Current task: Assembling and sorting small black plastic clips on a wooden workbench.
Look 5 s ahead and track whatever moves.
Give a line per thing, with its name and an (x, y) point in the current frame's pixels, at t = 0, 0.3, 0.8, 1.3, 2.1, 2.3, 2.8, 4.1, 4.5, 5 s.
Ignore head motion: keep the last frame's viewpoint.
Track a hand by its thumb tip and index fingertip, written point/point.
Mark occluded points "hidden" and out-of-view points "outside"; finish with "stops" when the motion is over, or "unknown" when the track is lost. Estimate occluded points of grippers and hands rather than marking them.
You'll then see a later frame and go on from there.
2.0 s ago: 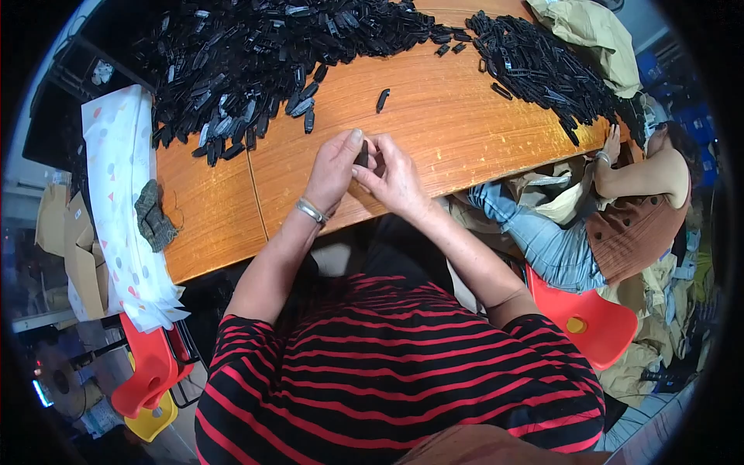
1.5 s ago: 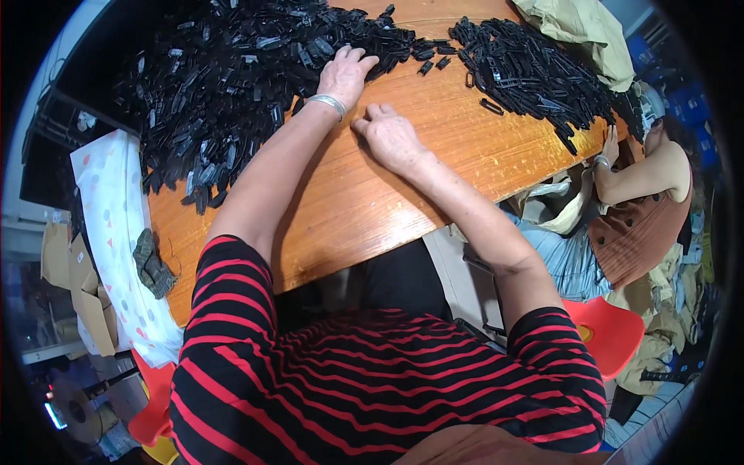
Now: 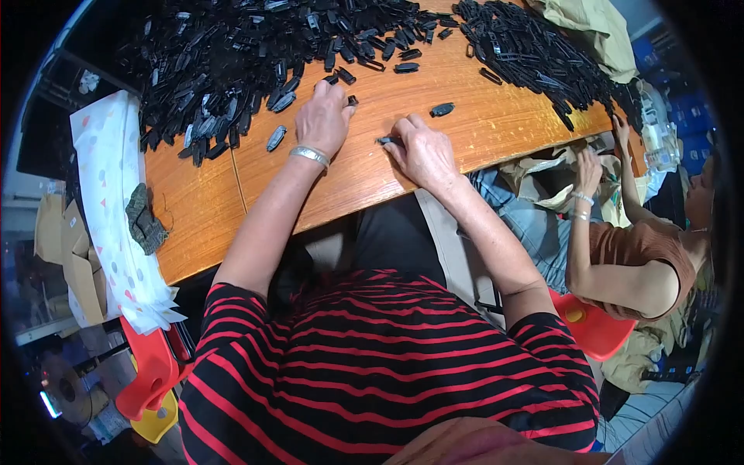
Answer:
assembled black plastic clip: hidden (334, 119) (336, 133) (340, 145) hidden hidden hidden hidden hidden hidden
black plastic clip loop: (387, 141) (385, 138) (372, 122) (374, 134) hidden hidden hidden hidden hidden hidden
black plastic clip body: (352, 101) (358, 109) (358, 117) (362, 124) hidden hidden hidden hidden hidden hidden
black plastic clip body: (442, 110) (442, 110) (442, 110) (442, 110) (442, 110) (435, 107) (390, 93) (379, 92) stops
black plastic clip loop: hidden hidden hidden hidden hidden hidden hidden (393, 110) (404, 107) (401, 94)
left hand: (351, 107)/(339, 103) (358, 115)/(353, 108) (357, 124)/(359, 110) (363, 133)/(365, 117) (221, 271)/(222, 274) (217, 264)/(216, 258) (392, 104)/(394, 97) (379, 100)/(383, 94) (382, 102)/(385, 97) (383, 100)/(385, 90)
right hand: (390, 144)/(402, 134) (386, 150)/(403, 144) (376, 131)/(381, 113) (370, 141)/(376, 125) (406, 140)/(406, 122) (443, 114)/(440, 101) (397, 110)/(399, 100) (403, 108)/(401, 102) (398, 120)/(401, 106) (402, 104)/(406, 93)

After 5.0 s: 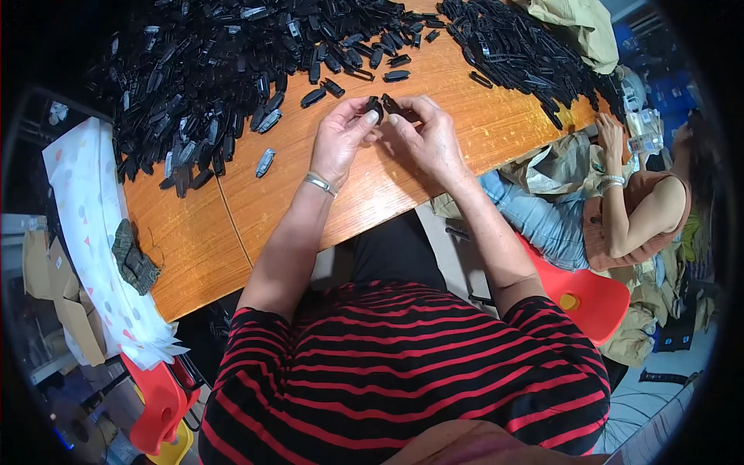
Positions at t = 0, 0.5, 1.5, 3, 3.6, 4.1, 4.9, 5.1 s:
black plastic clip body: (373, 108) (371, 111) (352, 136) (371, 137) hidden hidden hidden hidden
black plastic clip loop: (480, 79) (480, 79) (470, 75) (398, 98) (386, 109) (375, 139) hidden hidden
left hand: (373, 113)/(373, 102) (377, 116)/(380, 102) (351, 105)/(363, 117) (388, 104)/(387, 98) (371, 113)/(371, 99) (363, 122)/(378, 127) (196, 325)/(195, 329) (209, 242)/(206, 242)
right hand: (394, 117)/(396, 105) (380, 128)/(384, 110) (471, 76)/(472, 72) (398, 104)/(403, 96) (388, 119)/(394, 105) (366, 148)/(384, 120) (356, 76)/(362, 68) (361, 81)/(365, 73)

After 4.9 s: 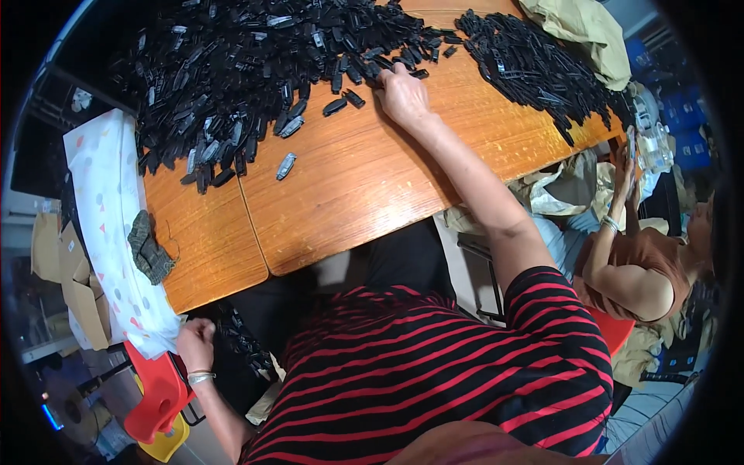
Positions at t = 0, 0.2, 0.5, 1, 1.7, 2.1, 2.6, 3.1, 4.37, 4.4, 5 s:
black plastic clip loop: (377, 85) (375, 89) (406, 113) (414, 144) (416, 104) hidden hidden hidden hidden hidden hidden
black plastic clip body: hidden hidden hidden hidden (398, 99) (396, 107) (414, 131) hidden hidden hidden hidden
black plastic clip body: (420, 74) (420, 74) (420, 74) (420, 74) (420, 74) (420, 74) (420, 74) (426, 75) (404, 111) stops
black plastic clip loop: hidden hidden hidden hidden hidden hidden hidden hidden (449, 113) (449, 117) (417, 123)
left hand: (206, 319)/(205, 323) (227, 239)/(224, 238) (345, 87)/(349, 83) (353, 74)/(351, 73) (398, 107)/(398, 91) (401, 114)/(402, 99) (420, 107)/(425, 121) (422, 84)/(414, 73) (391, 112)/(390, 107) (391, 113)/(391, 107) (402, 123)/(402, 109)
right hand: (376, 89)/(381, 81) (381, 94)/(384, 86) (395, 118)/(399, 107) (418, 151)/(422, 141) (412, 114)/(417, 101) (406, 125)/(413, 112) (400, 137)/(412, 121) (454, 58)/(455, 48) (450, 113)/(457, 110) (450, 117)/(458, 113) (415, 133)/(423, 121)

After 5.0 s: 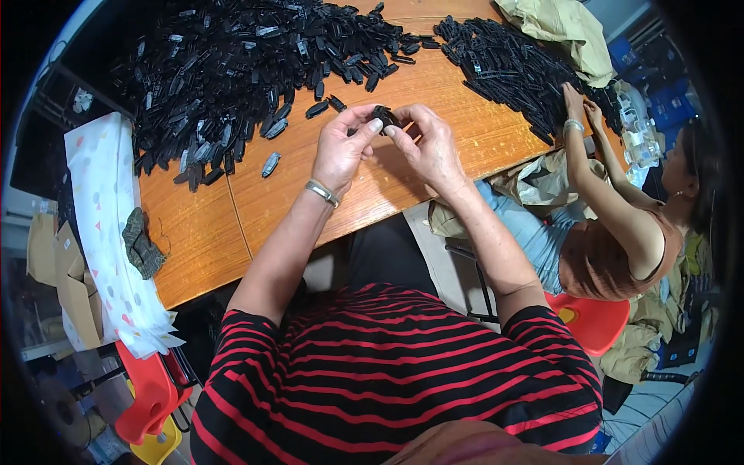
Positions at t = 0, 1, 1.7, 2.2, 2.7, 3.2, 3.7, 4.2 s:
black plastic clip body: (382, 111) (382, 111) (379, 127) (368, 129) (376, 126) (262, 125) (354, 128) (344, 130)
black plastic clip body: (380, 115) (372, 140) hidden hidden hidden hidden (341, 175) (333, 175)
black plastic clip loop: hidden hidden hidden hidden (420, 109) (402, 123) (367, 121) (363, 132)
left hand: (379, 120)/(379, 108) (366, 119)/(376, 134) (372, 126)/(381, 118) (377, 134)/(374, 127) (371, 132)/(364, 123) (270, 137)/(256, 134) (350, 136)/(351, 124) (347, 139)/(348, 124)
right hand: (391, 129)/(399, 118) (364, 149)/(377, 133) (377, 75)/(375, 71) (398, 94)/(410, 94) (415, 115)/(423, 106) (392, 125)/(400, 123) (365, 133)/(369, 125) (367, 142)/(371, 129)

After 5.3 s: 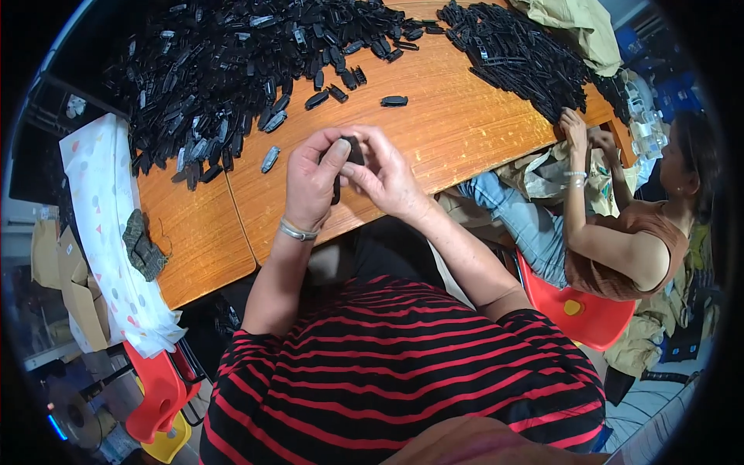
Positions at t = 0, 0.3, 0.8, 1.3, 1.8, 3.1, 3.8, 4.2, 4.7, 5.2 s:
black plastic clip body: (352, 149) (347, 161) (294, 230) hidden hidden hidden hidden hidden hidden hidden
black plastic clip body: (394, 101) (394, 101) (394, 101) (378, 96) (364, 95) (374, 103) (368, 98) (374, 100) (366, 103) (358, 105)
left hand: (344, 140)/(354, 135) (342, 158)/(350, 151) (291, 215)/(293, 220) (248, 323)/(244, 315) (365, 112)/(354, 104) (365, 109)/(372, 105) (369, 109)/(368, 101) (372, 110)/(372, 96) (373, 104)/(385, 112) (353, 84)/(365, 95)
right hand: (344, 164)/(345, 133) (333, 173)/(333, 140) (329, 211)/(313, 175) (381, 102)/(380, 89) (407, 42)/(403, 37) (375, 113)/(383, 101) (382, 113)/(392, 104) (380, 117)/(391, 108) (366, 133)/(386, 111) (383, 61)/(395, 51)

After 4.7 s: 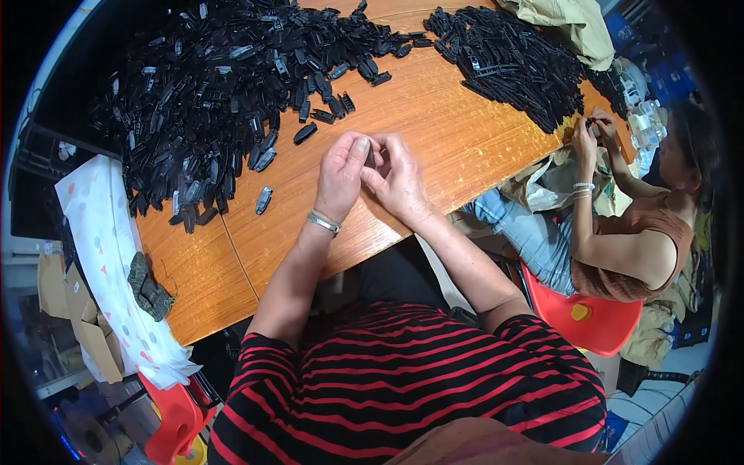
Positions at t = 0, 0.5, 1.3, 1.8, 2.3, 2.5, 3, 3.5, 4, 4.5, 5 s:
black plastic clip body: (355, 137) (348, 139) (340, 151) (343, 152) (343, 155) (343, 153) hidden hidden hidden hidden hidden
black plastic clip loop: hidden hidden hidden (368, 35) (373, 118) (374, 113) (375, 123) hidden hidden hidden hidden
handful of black plastic clips: hidden hidden hidden hidden hidden hidden hidden (406, 41) (401, 44) (369, 61) (341, 123)
left hand: (363, 136)/(376, 142) (341, 113)/(355, 124) (350, 121)/(360, 121) (352, 124)/(362, 116) (355, 123)/(362, 117) (357, 121)/(364, 112) (360, 124)/(365, 109) (350, 118)/(366, 131) (328, 111)/(340, 143) (348, 113)/(351, 145) (303, 103)/(314, 126)
right hand: (358, 166)/(377, 141) (371, 84)/(383, 71) (381, 62)/(365, 55) (368, 45)/(371, 34) (375, 127)/(376, 117) (381, 124)/(384, 111) (376, 130)/(378, 119) (352, 150)/(365, 125) (402, 40)/(411, 34) (365, 41)/(369, 33) (339, 102)/(335, 87)

